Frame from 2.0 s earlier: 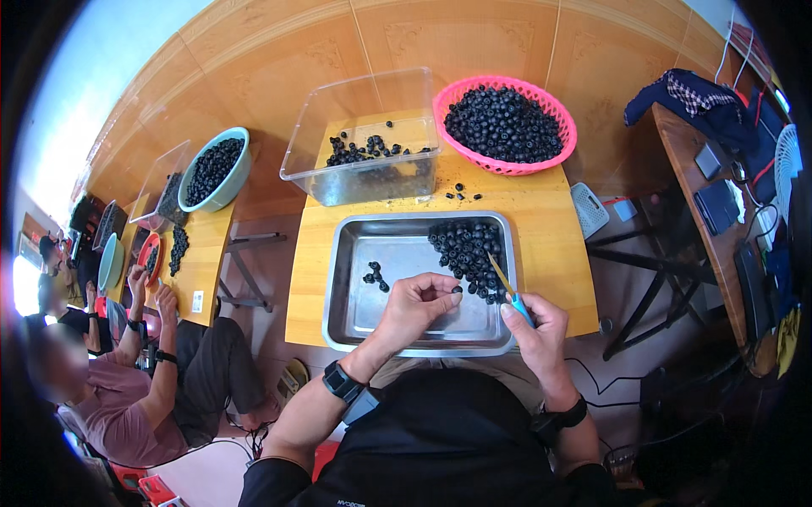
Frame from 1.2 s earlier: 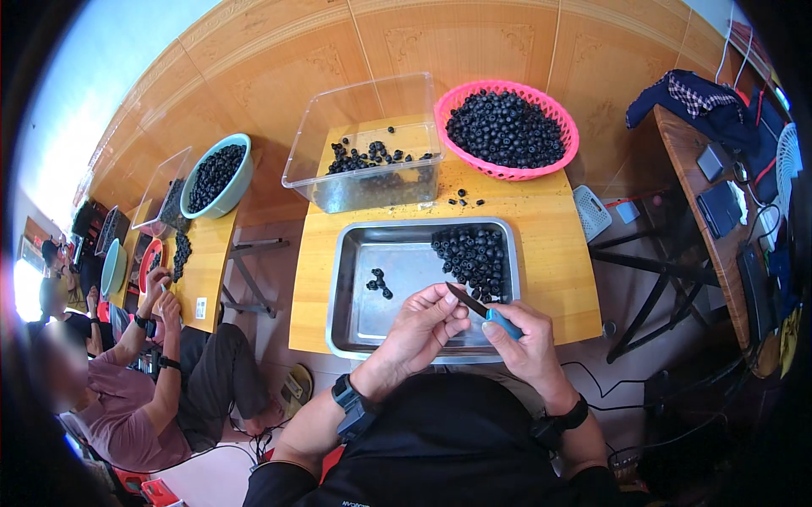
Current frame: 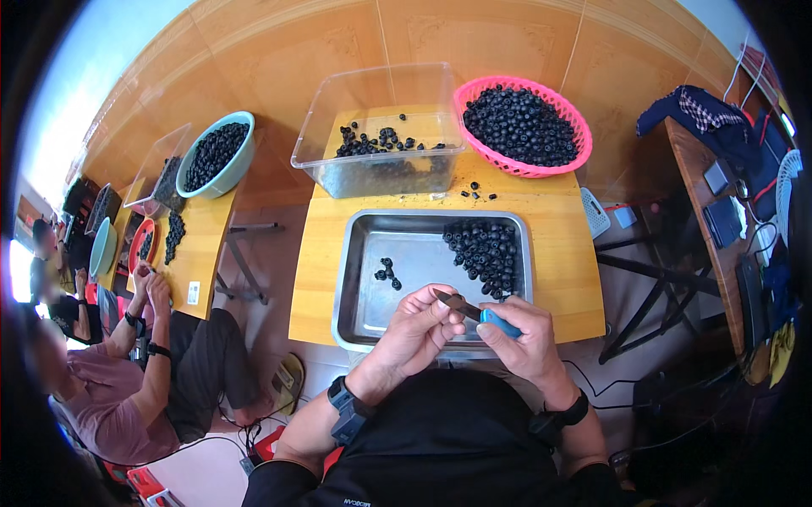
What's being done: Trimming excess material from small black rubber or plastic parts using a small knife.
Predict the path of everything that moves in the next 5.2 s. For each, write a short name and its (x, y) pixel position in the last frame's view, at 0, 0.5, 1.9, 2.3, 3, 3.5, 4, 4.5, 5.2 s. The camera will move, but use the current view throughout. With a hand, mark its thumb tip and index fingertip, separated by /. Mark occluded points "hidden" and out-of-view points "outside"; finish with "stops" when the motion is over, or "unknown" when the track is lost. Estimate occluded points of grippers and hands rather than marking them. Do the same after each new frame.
small knife with blue handle: (481, 316) (483, 310) (537, 300) (537, 301) (517, 304) (496, 312) (494, 310) (483, 317) (493, 302)
small black rubber part: (450, 308) (453, 309) hidden hidden hidden (400, 303) stops
small black rubber part: hidden hidden hidden hidden (462, 281) (464, 292) (463, 301) (451, 308) (451, 310)
left hand: (441, 299)/(453, 293) (439, 304)/(451, 301) (458, 273)/(458, 260) (454, 275)/(456, 266) (452, 282)/(457, 270) (452, 288)/(463, 279) (449, 301)/(459, 294) (440, 303)/(450, 294) (434, 304)/(445, 299)
right hand: (478, 327)/(484, 308) (478, 323)/(485, 303) (534, 311)/(534, 302) (536, 313)/(534, 302) (516, 315)/(515, 305) (493, 322)/(496, 308) (490, 322)/(495, 308) (478, 332)/(483, 309) (488, 314)/(493, 297)

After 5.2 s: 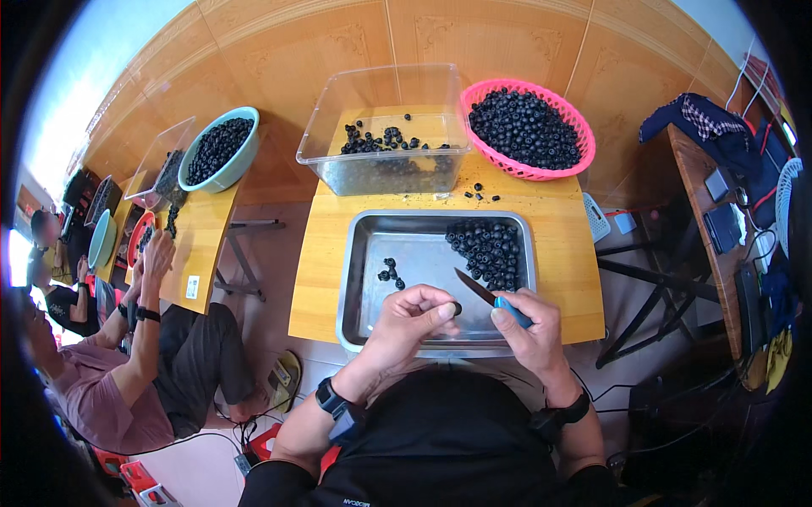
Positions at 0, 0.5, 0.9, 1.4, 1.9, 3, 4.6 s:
small knife with blue handle: (496, 302) (521, 295) (533, 298) (542, 304) (533, 304) (520, 305) (494, 306)
small black rubber part: (455, 308) (409, 298) (384, 292) stops
left hand: (438, 302)/(448, 298) (401, 298)/(403, 291) (467, 307)/(471, 296) (483, 299)/(487, 291) (478, 302)/(483, 296) (468, 293)/(475, 281) (453, 297)/(462, 289)
right hand: (491, 314)/(496, 297) (516, 304)/(517, 292) (530, 307)/(531, 296) (537, 313)/(538, 303) (531, 313)/(530, 303) (516, 316)/(518, 305) (491, 316)/(499, 298)

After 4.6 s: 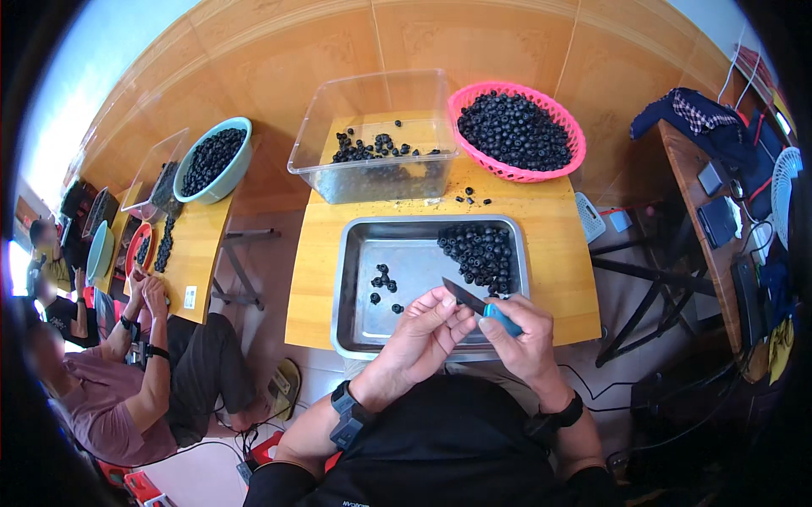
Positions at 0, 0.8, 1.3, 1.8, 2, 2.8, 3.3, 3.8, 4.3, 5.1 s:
small knife with blue handle: (486, 309) (480, 316) (504, 300) (520, 298) (528, 298) (537, 309) (530, 309) (500, 308) (493, 312) (483, 319)
small black rubber part: (457, 300) (456, 307) (447, 318) hidden hidden hidden hidden hidden hidden hidden
small black rubber part: hidden hidden hidden hidden hidden (445, 256) (453, 256) (455, 277) (458, 289) (450, 304)
left hand: (444, 302)/(453, 293) (441, 303)/(454, 294) (445, 323)/(444, 315) (394, 305)/(394, 298) (399, 293)/(401, 283) (435, 258)/(437, 251) (444, 263)/(448, 256) (442, 274)/(456, 271) (444, 290)/(455, 279) (440, 301)/(446, 292)
right hand: (482, 320)/(490, 302) (474, 329)/(483, 308) (498, 310)/(505, 296) (514, 309)/(521, 295) (523, 309)/(528, 296) (533, 320)/(536, 308) (525, 318)/(529, 307) (495, 320)/(500, 306) unknown

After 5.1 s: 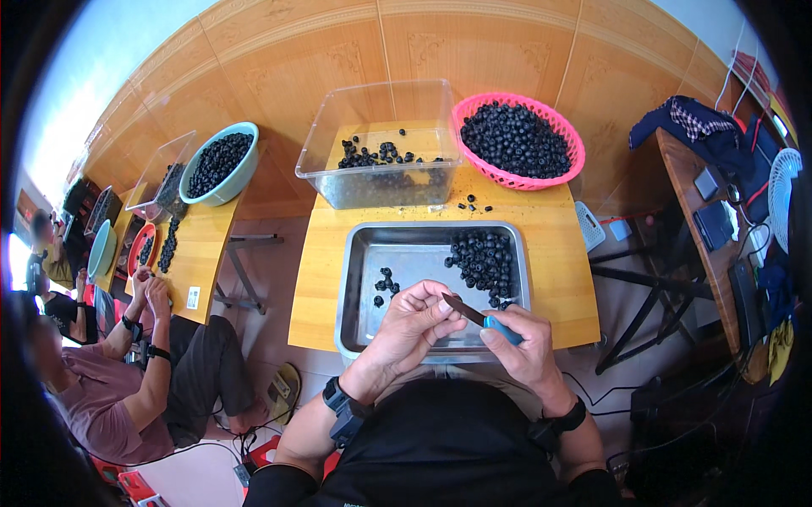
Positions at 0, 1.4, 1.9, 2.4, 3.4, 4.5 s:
small knife with blue handle: (485, 321) (477, 328) (497, 315) (521, 305) (566, 304) (511, 305)
small black rubber part: (453, 305) (446, 322) (444, 314) hidden hidden hidden
small black rubber part: hidden hidden hidden hidden (447, 260) (462, 286)
left hand: (443, 303)/(449, 294) (440, 319)/(426, 315) (439, 318)/(445, 304) (400, 311)/(403, 302) (444, 268)/(445, 255) (451, 287)/(456, 280)
right hand: (481, 333)/(486, 317) (474, 342)/(476, 323) (493, 326)/(493, 312) (518, 314)/(517, 306) (565, 311)/(560, 309) (511, 316)/(509, 305)

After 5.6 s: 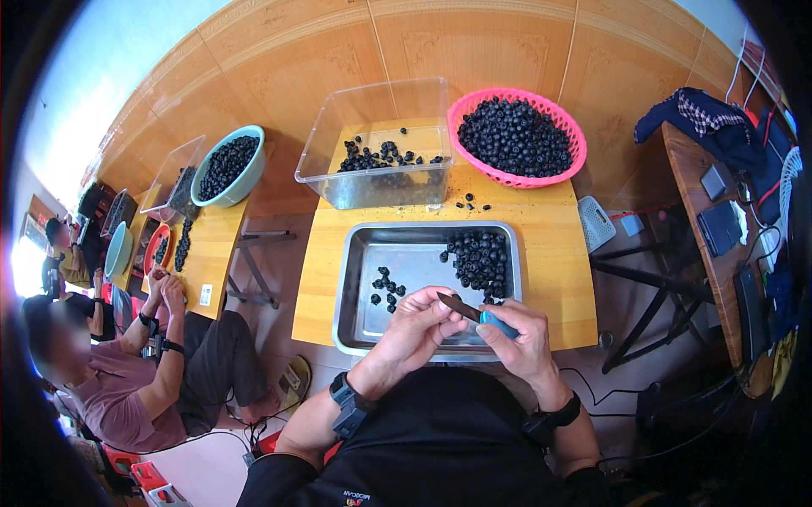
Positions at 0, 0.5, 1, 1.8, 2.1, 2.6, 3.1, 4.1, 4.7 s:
small knife with blue handle: (481, 317) (486, 312) (483, 309) (522, 300) (531, 303) (545, 313) (525, 311) (487, 315) (479, 321)
small black rubber part: hidden hidden hidden hidden hidden (442, 253) (443, 272) (457, 298) (446, 306)
left hand: (442, 302)/(451, 293) (439, 308)/(447, 302) (438, 312)/(448, 302) (401, 305)/(402, 298) (420, 286)/(419, 276) (443, 260)/(442, 249) (443, 282)/(445, 271) (446, 296)/(453, 288) (435, 304)/(444, 298)
right hand: (478, 327)/(483, 309) (483, 323)/(485, 305) (477, 325)/(481, 305) (516, 309)/(519, 300) (526, 313)/(528, 304) (541, 322)/(542, 314) (521, 321)/(521, 312) (483, 325)/(486, 310) (475, 332)/(481, 315)

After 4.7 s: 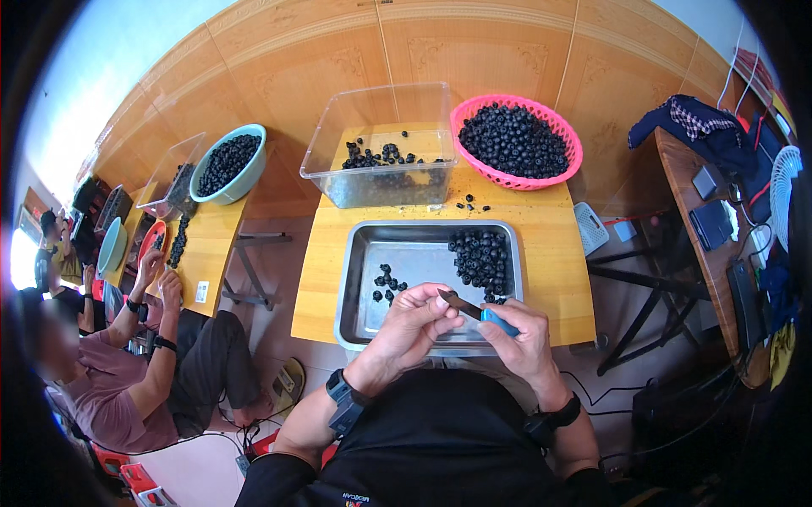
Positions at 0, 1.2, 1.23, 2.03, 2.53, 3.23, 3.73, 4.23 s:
small knife with blue handle: (482, 314) (484, 303) (488, 301) (511, 297) (515, 294) stops
left hand: (440, 298)/(448, 292) (435, 315)/(438, 307) (432, 314)/(434, 306) (410, 301)/(411, 289) (398, 285)/(408, 277) (396, 278)/(409, 264) (398, 309)/(395, 275) (390, 291)/(393, 277)
right hand: (479, 325)/(484, 309) (474, 318)/(479, 303) (479, 316)/(484, 301) (504, 306)/(516, 295) (509, 303)/(521, 294) stops

